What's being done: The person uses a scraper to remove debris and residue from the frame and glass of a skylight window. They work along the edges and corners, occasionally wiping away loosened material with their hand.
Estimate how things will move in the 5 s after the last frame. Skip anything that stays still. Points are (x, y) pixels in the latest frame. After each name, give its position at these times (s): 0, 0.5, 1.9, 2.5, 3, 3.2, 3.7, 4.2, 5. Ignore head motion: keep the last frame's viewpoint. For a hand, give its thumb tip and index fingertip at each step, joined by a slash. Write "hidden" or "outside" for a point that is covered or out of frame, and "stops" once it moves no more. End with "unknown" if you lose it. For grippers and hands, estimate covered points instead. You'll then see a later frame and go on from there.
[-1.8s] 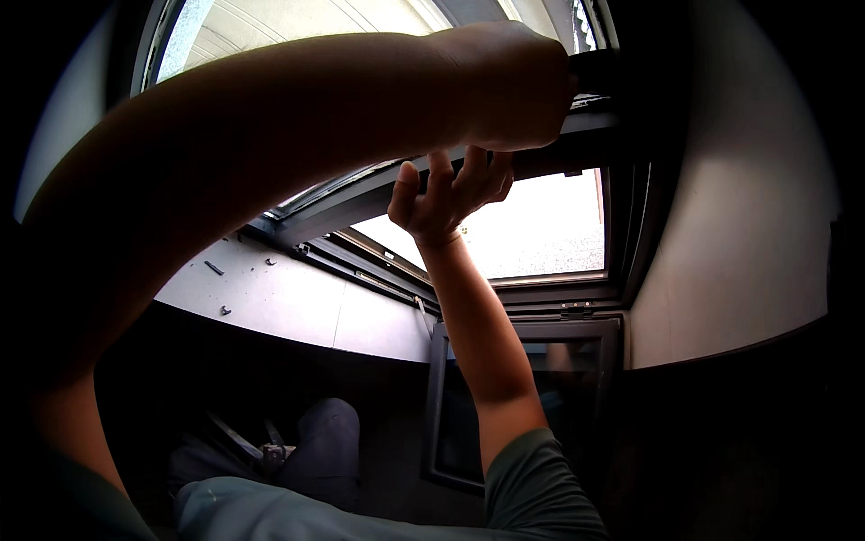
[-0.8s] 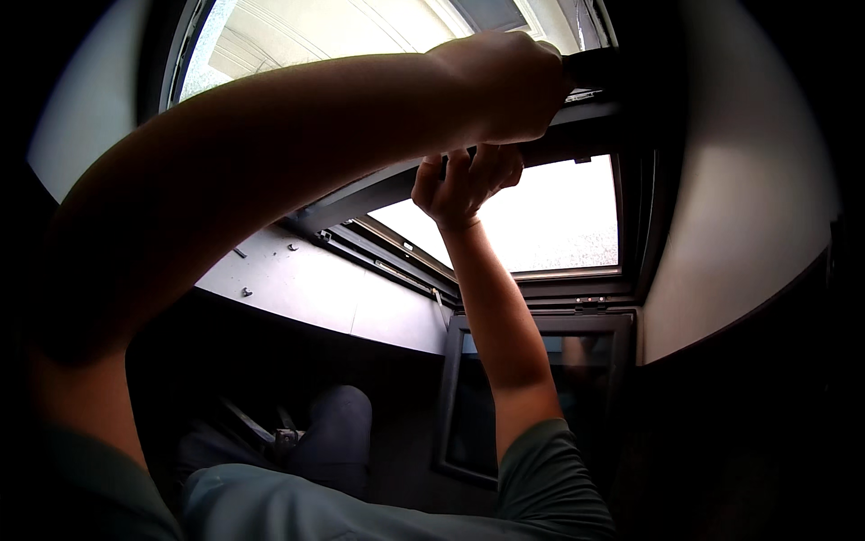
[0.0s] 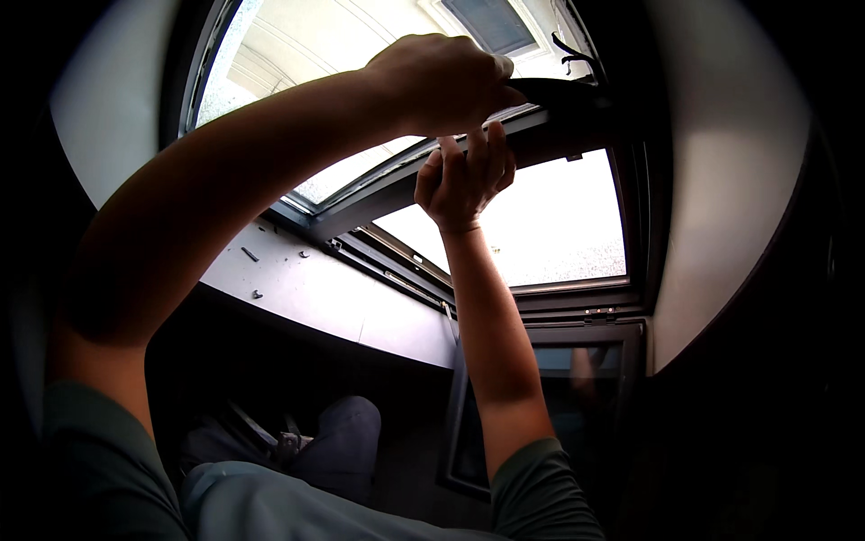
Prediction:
scraper with yellow handle: (524, 91) (411, 223) (403, 433) (406, 445) (406, 442) (390, 439) (380, 424) stops
black sealant strip: (574, 57) (574, 57) hidden hidden hidden hidden hidden hidden (527, 21)
left hand: (502, 96)/(483, 79) (409, 244)/(375, 201) (238, 311)/(235, 284) (570, 64)/(560, 50) (374, 184)/(369, 183) (268, 278)/(259, 263) (552, 84)/(556, 71) (572, 87)/(577, 87) (507, 37)/(510, 22)
right hand: (437, 152)/(443, 133) (377, 254)/(372, 219) (407, 433)/(391, 428) (411, 443)/(396, 438) (408, 440)/(394, 436) (393, 438)/(381, 436) (381, 423)/(368, 422) stops

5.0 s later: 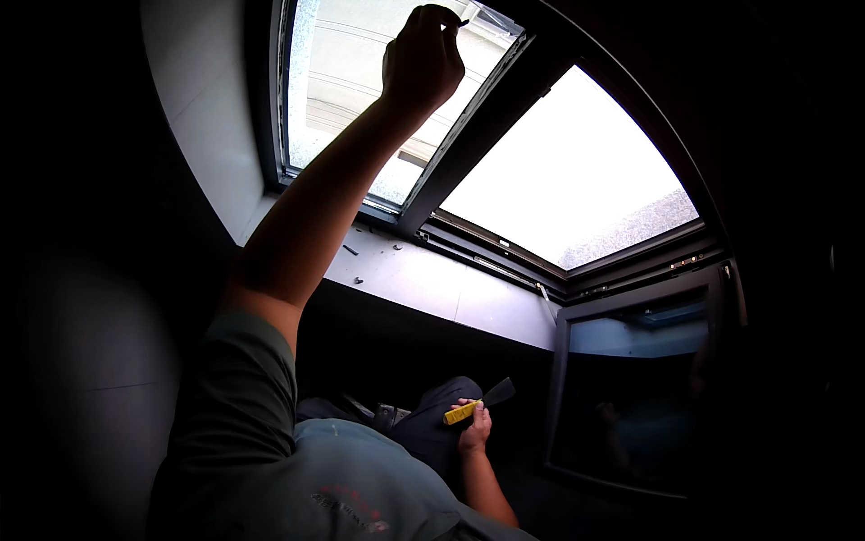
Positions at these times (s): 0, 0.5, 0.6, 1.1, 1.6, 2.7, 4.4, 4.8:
scraper with yellow handle: (480, 403) (481, 405) (480, 405) (481, 405) (483, 405) (482, 401) (469, 390) (427, 311)
black sealant strip: (461, 23) (502, 28) hidden hidden hidden hidden hidden hidden
left hand: (461, 39)/(458, 29) (505, 43)/(510, 37) (522, 40)/(523, 30) (536, 46)/(538, 44) (528, 38)/(530, 39) (519, 42)/(524, 38) (292, 361)/(286, 363) (312, 294)/(302, 283)
right hand: (483, 404)/(468, 403) (483, 404)/(469, 404) (483, 403)/(469, 404) (482, 403)/(469, 404) (485, 403)/(471, 404) (485, 400)/(470, 400) (475, 388)/(462, 385) (431, 318)/(423, 304)

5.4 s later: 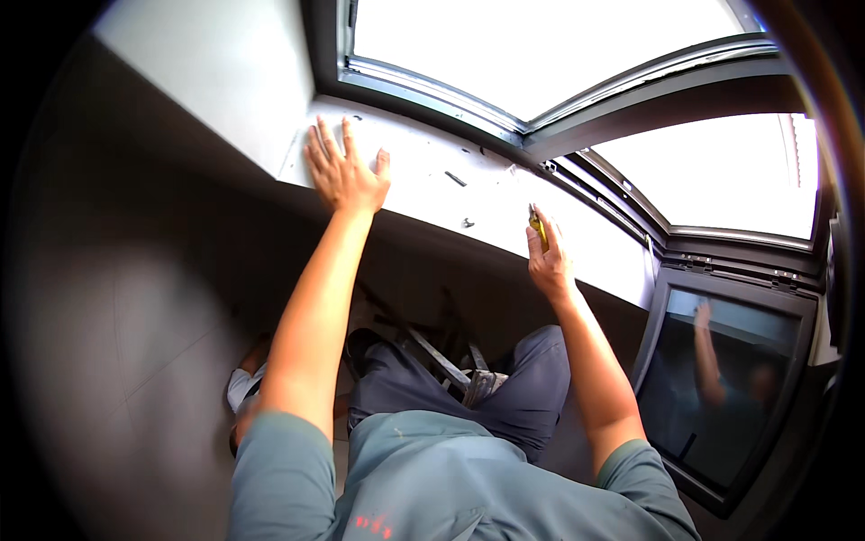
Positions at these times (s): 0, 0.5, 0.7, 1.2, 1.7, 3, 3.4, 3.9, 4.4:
scraper with yellow handle: (537, 223) (540, 201) (531, 175) (716, 21) hidden (523, 104) (589, 47) hidden hidden
left hand: (381, 147)/(344, 115) (371, 150)/(336, 119) (367, 152)/(333, 122) (371, 152)/(336, 121) (372, 155)/(335, 123) (450, 146)/(447, 117) (601, 59)/(601, 37) unknown
right hand: (529, 231)/(536, 207) (543, 217)/(547, 197) (514, 196)/(536, 165) (681, 4)/(726, 22) unknown

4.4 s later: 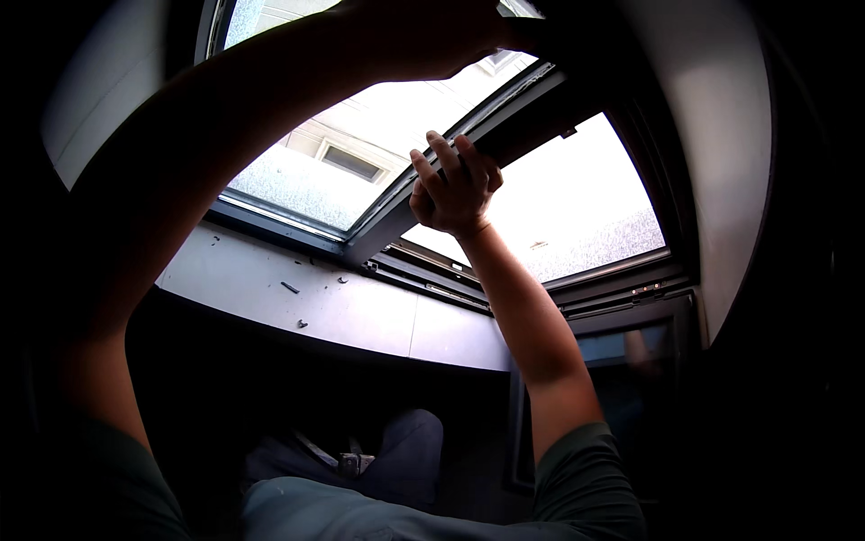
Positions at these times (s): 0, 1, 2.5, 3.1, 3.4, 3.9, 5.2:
scraper with yellow handle: (520, 34) (535, 46) (536, 77) (511, 60) (529, 65) (544, 56) (545, 42)
left hand: (474, 37)/(529, 40) (497, 56)/(511, 41) (532, 108)/(558, 74) (495, 66)/(512, 101) (520, 81)/(521, 103) (543, 97)/(529, 86) (505, 89)/(496, 68)
right hand: (424, 179)/(416, 158) (421, 182)/(416, 161) (421, 187)/(431, 157) (419, 191)/(459, 143) (439, 173)/(458, 138) (409, 195)/(440, 150) (423, 178)/(427, 165)

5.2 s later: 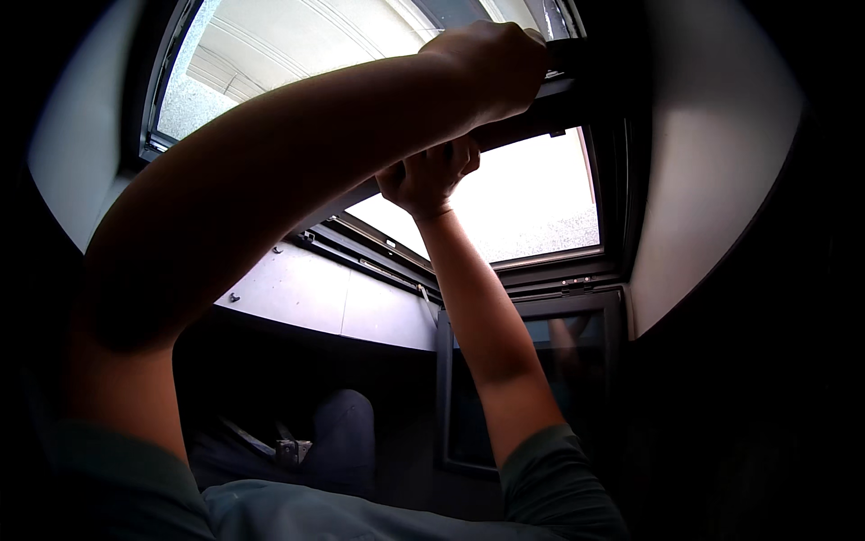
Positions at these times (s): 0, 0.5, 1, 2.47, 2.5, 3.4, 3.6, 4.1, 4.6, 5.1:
scraper with yellow handle: (557, 55) (458, 99) (231, 121) outside outside (534, 66) outside outside outside outside
left hand: (504, 86)/(500, 64) (429, 110)/(428, 89) (231, 127)/(226, 147) unknown
right hand: (392, 154)/(400, 141) (394, 156)/(412, 133) (386, 171)/(398, 140) outside outside (527, 85)/(524, 62) (504, 16)/(485, 0) outside outside outside

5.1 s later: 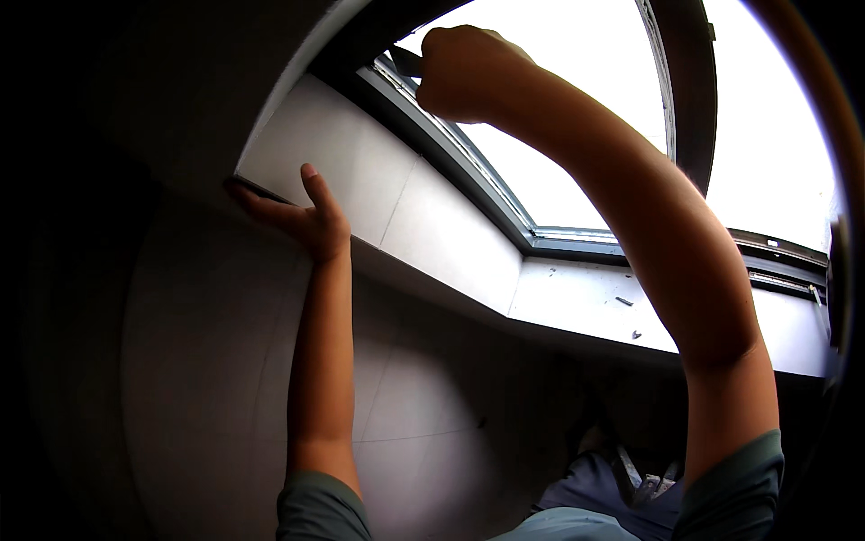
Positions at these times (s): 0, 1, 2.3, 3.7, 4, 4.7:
scraper with yellow handle: (414, 65) (462, 52) (457, 134) (395, 63) (406, 70) (551, 256)
right hand: (442, 89)/(450, 85) (456, 73)/(462, 76) (478, 144)/(479, 142) (429, 98)/(425, 92) (450, 100)/(442, 102) (559, 284)/(566, 272)

